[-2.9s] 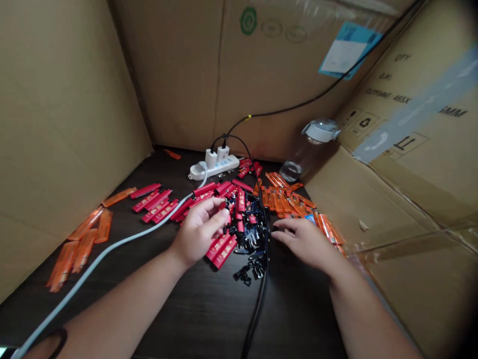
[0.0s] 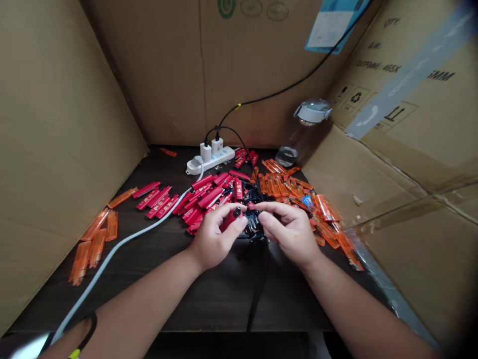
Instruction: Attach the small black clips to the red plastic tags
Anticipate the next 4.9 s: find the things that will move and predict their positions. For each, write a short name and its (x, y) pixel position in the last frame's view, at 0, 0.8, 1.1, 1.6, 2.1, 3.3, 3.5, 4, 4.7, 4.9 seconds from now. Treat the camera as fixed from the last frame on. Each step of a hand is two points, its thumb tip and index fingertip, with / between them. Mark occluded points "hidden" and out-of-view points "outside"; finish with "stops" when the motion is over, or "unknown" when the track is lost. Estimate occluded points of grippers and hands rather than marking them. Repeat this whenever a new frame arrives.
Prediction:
red plastic tag: (229, 219) (222, 224) (227, 229) (230, 229) (231, 230) (242, 232) (244, 236) (245, 241) stops
small black clip: (254, 212) (261, 205) (250, 206) (249, 214) (247, 219) (252, 231) (254, 236) (256, 242) stops
left hand: (247, 218)/(248, 212) (228, 206)/(231, 228) (234, 207)/(239, 232) (238, 209)/(242, 233) (239, 210)/(243, 231) (255, 238)/(245, 237) (257, 245)/(250, 241) (259, 252)/(253, 246) (256, 247)/(249, 240) (255, 247)/(247, 243)
right hand: (258, 216)/(252, 210) (262, 202)/(256, 213) (264, 206)/(253, 202) (256, 218)/(253, 204) (253, 220)/(246, 209) (254, 233)/(250, 221) (257, 239)/(255, 227) (259, 246)/(258, 236) (256, 243)/(255, 235) (255, 244)/(253, 237)

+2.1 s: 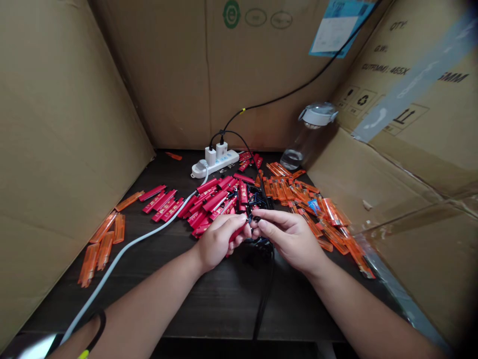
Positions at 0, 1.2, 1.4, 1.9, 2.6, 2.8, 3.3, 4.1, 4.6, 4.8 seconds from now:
red plastic tag: (236, 234) (248, 236) (250, 241) (251, 246) (252, 245) (252, 245) (250, 245) (171, 185) hidden hidden
small black clip: (252, 222) (258, 235) (260, 241) (262, 247) (262, 244) (260, 245) (261, 245) hidden hidden hidden
left hand: (245, 213)/(248, 235) (260, 243)/(251, 241) (263, 250)/(256, 245) (265, 257)/(259, 251) (262, 251)/(255, 244) (261, 252)/(252, 248) (261, 252)/(254, 253) (181, 182)/(178, 194) (178, 197)/(165, 196) (186, 190)/(182, 189)
right hand: (259, 224)/(252, 212) (260, 237)/(256, 225) (263, 244)/(261, 232) (265, 250)/(264, 240) (263, 248)/(261, 239) (261, 249)/(259, 241) (264, 245)/(261, 237) (268, 219)/(265, 224) (265, 216)/(267, 223) (265, 216)/(266, 221)

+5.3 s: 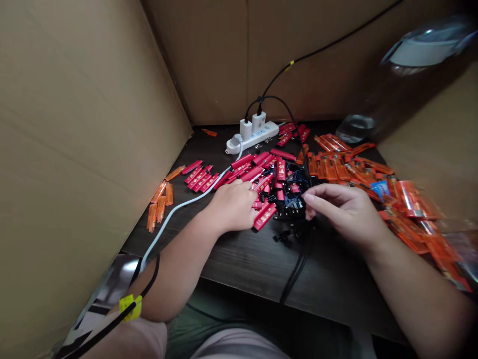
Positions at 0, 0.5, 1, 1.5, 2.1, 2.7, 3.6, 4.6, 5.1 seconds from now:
red plastic tag: hidden (250, 184) (283, 203) (269, 190) (259, 189) (263, 193) (260, 194) (264, 195) (272, 198)
small black clip: hidden hidden hidden hidden hidden (284, 208) (297, 200) (297, 199) (299, 194)
left hand: (256, 207)/(252, 204) (259, 188)/(260, 188) (297, 204)/(287, 199) (276, 194)/(281, 190) (269, 191)/(265, 183) (277, 195)/(275, 195) (290, 198)/(286, 202) (289, 198)/(287, 201) (293, 203)/(293, 189)
right hand: (303, 197)/(304, 202) (304, 196)/(305, 202) (296, 212)/(289, 204) (305, 200)/(296, 194) (286, 221)/(281, 219) (290, 211)/(285, 209) (305, 202)/(299, 197) (304, 203)/(302, 203) (309, 199)/(307, 198)

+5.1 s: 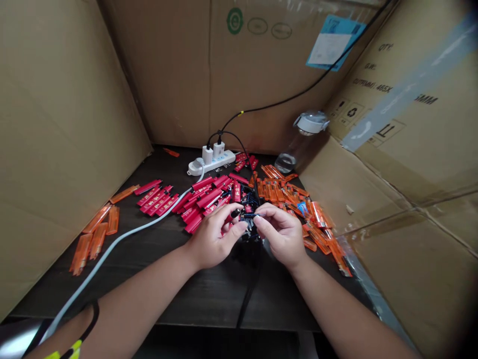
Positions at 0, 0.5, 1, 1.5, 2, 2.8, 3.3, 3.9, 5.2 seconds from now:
red plastic tag: (228, 219) (233, 218) (237, 221) (240, 221) (240, 226) (242, 223) stops
left hand: (244, 223)/(245, 210) (242, 222)/(244, 210) (241, 223)/(246, 214) (243, 225)/(251, 215) (252, 232)/(255, 231) (257, 234)/(261, 231) (255, 233)/(258, 237) (246, 227)/(254, 215) (248, 226)/(258, 211)
right hand: (255, 219)/(254, 218) (260, 216)/(256, 216) (250, 220)/(248, 223) (249, 223)/(247, 226) (251, 230)/(257, 226) (255, 221)/(254, 223) (251, 223)/(253, 222) (252, 224)/(250, 223) (253, 228)/(250, 223)

